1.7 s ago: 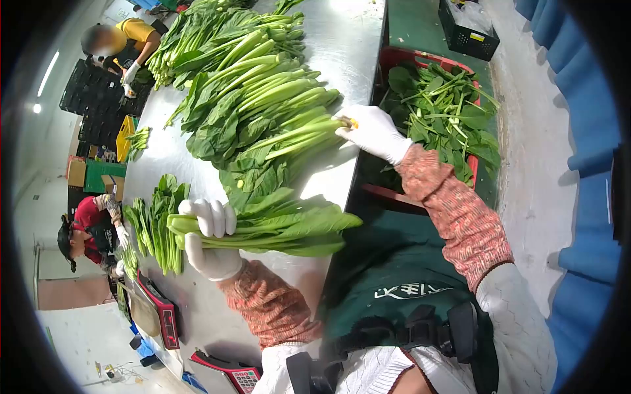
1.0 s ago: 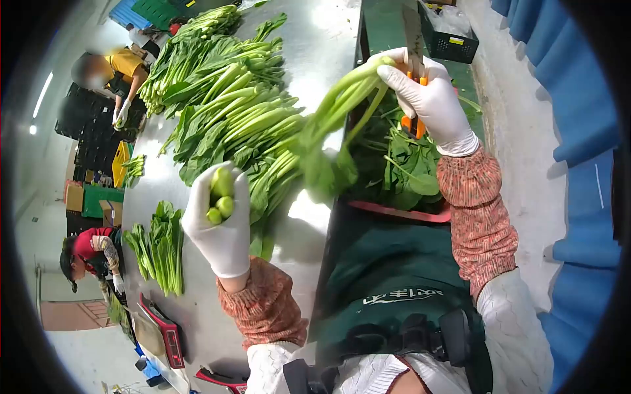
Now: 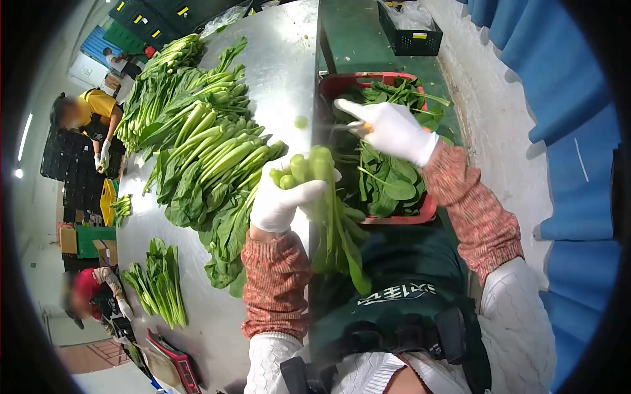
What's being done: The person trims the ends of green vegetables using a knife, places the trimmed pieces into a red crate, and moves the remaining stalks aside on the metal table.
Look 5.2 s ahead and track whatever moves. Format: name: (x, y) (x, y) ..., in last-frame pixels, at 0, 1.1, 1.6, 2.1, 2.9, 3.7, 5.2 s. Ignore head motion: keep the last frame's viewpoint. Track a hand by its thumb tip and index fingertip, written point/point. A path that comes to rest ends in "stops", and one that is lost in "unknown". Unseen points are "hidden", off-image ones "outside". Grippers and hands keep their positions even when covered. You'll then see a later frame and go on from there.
orange-handled knife: (359, 126) (300, 153) (267, 166) (263, 194) (353, 89) (375, 107) (386, 128)
bunch of leafy greens: (306, 192) (201, 288) (206, 275) (202, 260) (310, 179) (322, 186) (212, 281)
leafy green stalk: hidden (247, 209) (238, 213) (213, 226) (338, 174) (357, 171) hidden
left hand: (322, 184)/(326, 162) (174, 299)/(162, 278) (234, 264)/(225, 254) (238, 238)/(227, 228) (322, 190)/(326, 162) (311, 204)/(320, 175) (158, 277)/(149, 240)
right hand: (363, 127)/(343, 103) (297, 162)/(287, 148) (253, 191)/(261, 182) (252, 190)/(236, 180) (331, 120)/(313, 104) (347, 147)/(348, 131) (372, 138)/(369, 140)

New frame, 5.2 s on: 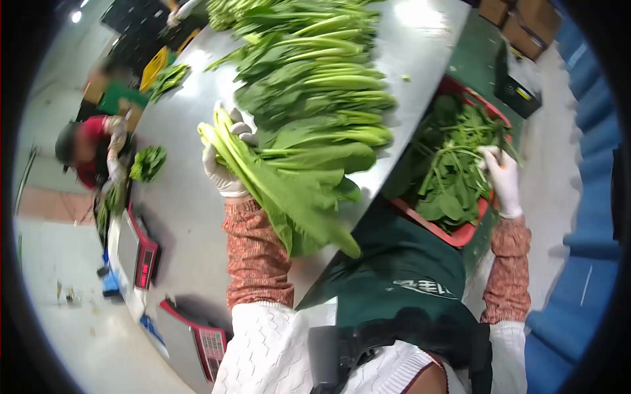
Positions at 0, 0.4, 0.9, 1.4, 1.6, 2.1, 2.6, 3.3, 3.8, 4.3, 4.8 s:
orange-handled knife: (500, 153) (466, 187) (455, 199) (436, 174) (444, 182) (437, 152) (506, 154) (478, 183) (410, 141) (414, 133) (468, 143)
bunch of leafy greens: (276, 187) (234, 195) (165, 166) (173, 166) stops
bunch of leafy greens: hidden hidden hidden (333, 138) (332, 140) (403, 136) (464, 160) (408, 185) (340, 216) (295, 182) (398, 123)
leafy green stalk: hidden hidden hidden hidden hidden hidden hidden (362, 143) (360, 141) (364, 127) (454, 116)
left hand: (208, 149)/(219, 105) (175, 202)/(180, 193) (150, 177)/(159, 178) (340, 167)/(349, 155) (370, 140)/(376, 127) (421, 142)/(418, 122) (476, 159)/(471, 146) (453, 187)/(451, 180) (390, 213)/(388, 210) (360, 153)/(363, 115) (433, 132)/(434, 104)
right hand: (485, 152)/(480, 151) (465, 171)/(460, 172) (452, 169)/(448, 171) (422, 174)/(422, 182) (431, 180)/(429, 186) (437, 154)/(439, 139) (486, 156)/(484, 135) (463, 188)/(463, 184) (406, 145)/(405, 128) (383, 144)/(392, 120) (471, 143)/(477, 112)

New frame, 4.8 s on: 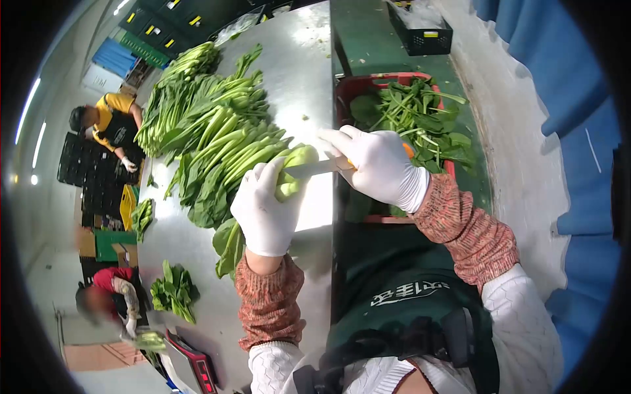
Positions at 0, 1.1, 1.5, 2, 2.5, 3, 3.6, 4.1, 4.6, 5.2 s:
orange-handled knife: (333, 164) (399, 151) (419, 107) (331, 169) (342, 151) (296, 216) (367, 167) (441, 109) (441, 147) (445, 129)
bunch of leafy greens: (271, 192) (374, 165) (282, 203) (246, 267) (194, 327) (204, 321) (208, 313) (286, 217) (392, 168) (394, 169)
leafy green stalk: hidden hidden hidden hidden (255, 255) (255, 262) (296, 232) (404, 144) (416, 153) hidden
left hand: (301, 178)/(284, 159) (370, 169)/(363, 150) (198, 187)/(204, 168) (175, 283)/(179, 275) (193, 310)/(183, 311) (205, 306)/(193, 306) (213, 298)/(200, 297) (303, 202)/(289, 188) (392, 168)/(379, 140) (393, 176)/(382, 150)
right hand: (340, 159)/(321, 134) (392, 162)/(372, 134) (407, 113)/(404, 88) (333, 175)/(322, 165) (348, 154)/(337, 150) (296, 225)/(291, 212) (357, 188)/(350, 177) (423, 123)/(423, 107) (417, 153)/(407, 124) (437, 132)/(431, 120)

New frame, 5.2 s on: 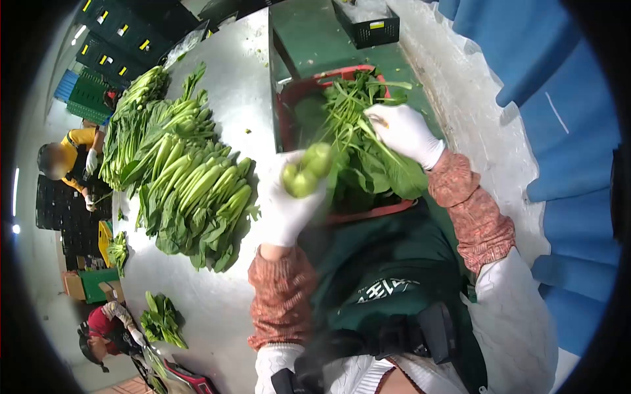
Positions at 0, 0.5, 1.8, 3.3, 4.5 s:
orange-handled knife: (379, 120) (302, 133) (388, 169) (323, 172) (276, 197)
bunch of leafy greens: (311, 175) (305, 196) (171, 315) (160, 314) hidden
large heap of leafy greens: (192, 197) (192, 197) (192, 197) (194, 204) (207, 222)
left hand: (322, 179)/(307, 156) (307, 185)/(290, 149) (172, 354)/(181, 344) (181, 244)/(167, 229) (211, 236)/(201, 233)
right hand: (371, 125)/(364, 114) (300, 176)/(302, 153) (365, 149)/(365, 146) (321, 179)/(306, 172) (269, 200)/(263, 189)

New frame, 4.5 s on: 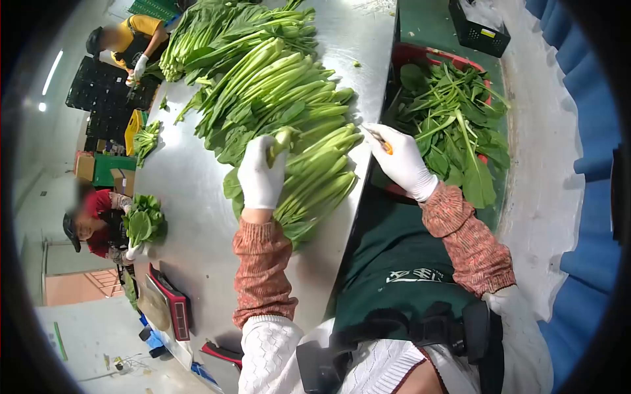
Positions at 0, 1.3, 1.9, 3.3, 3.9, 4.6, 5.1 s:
orange-handled knife: (382, 143) (492, 98) (371, 144) (454, 120) (460, 104) (451, 129) (467, 125)
bunch of leafy greens: (271, 153) (448, 176) (217, 245) (323, 129) (384, 146) (409, 165) (403, 201)
left hand: (283, 153)/(274, 144) (477, 134)/(475, 120) (228, 215)/(219, 207) (353, 127)/(340, 96) (402, 137)/(390, 98) (418, 173)/(417, 141) (406, 185)/(423, 159)
right hand: (373, 142)/(369, 127) (475, 112)/(465, 106) (364, 151)/(361, 137) (445, 112)/(444, 101) (434, 113)/(418, 97) (425, 166)/(429, 135) (442, 169)/(434, 142)

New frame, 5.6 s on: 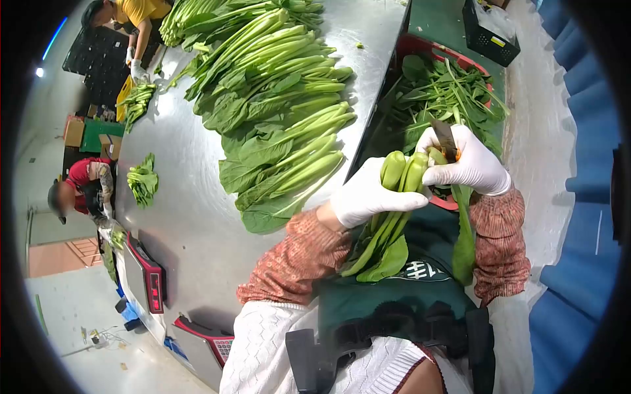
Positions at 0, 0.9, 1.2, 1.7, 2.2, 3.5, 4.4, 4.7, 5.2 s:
orange-handled knife: (449, 146) (351, 129) (346, 121) (397, 126) (467, 105) (365, 133) (480, 121) (494, 108) (452, 132)
bunch of leafy greens: (389, 212) (202, 224) (200, 202) (323, 144) (385, 127) (323, 186) (476, 122) (400, 69) (213, 175)
leafy green stalk: (291, 158) (291, 158) (281, 167) (348, 120) (434, 117) hidden hidden hidden hidden
left hand: (419, 203)/(426, 171) (175, 214)/(161, 200) (211, 187)/(200, 177) (341, 146)/(330, 112) (410, 134)/(407, 105) (340, 190)/(337, 170) (478, 134)/(494, 118) (347, 34)/outside (146, 203)/(144, 188)
right hand: (421, 179)/(420, 163) (344, 133)/(353, 131) (323, 131)/(328, 135) (390, 123)/(380, 100) (460, 100)/(452, 100) (337, 158)/(340, 143) (478, 121)/(475, 116) (488, 100)/(482, 94) (445, 134)/(438, 129)

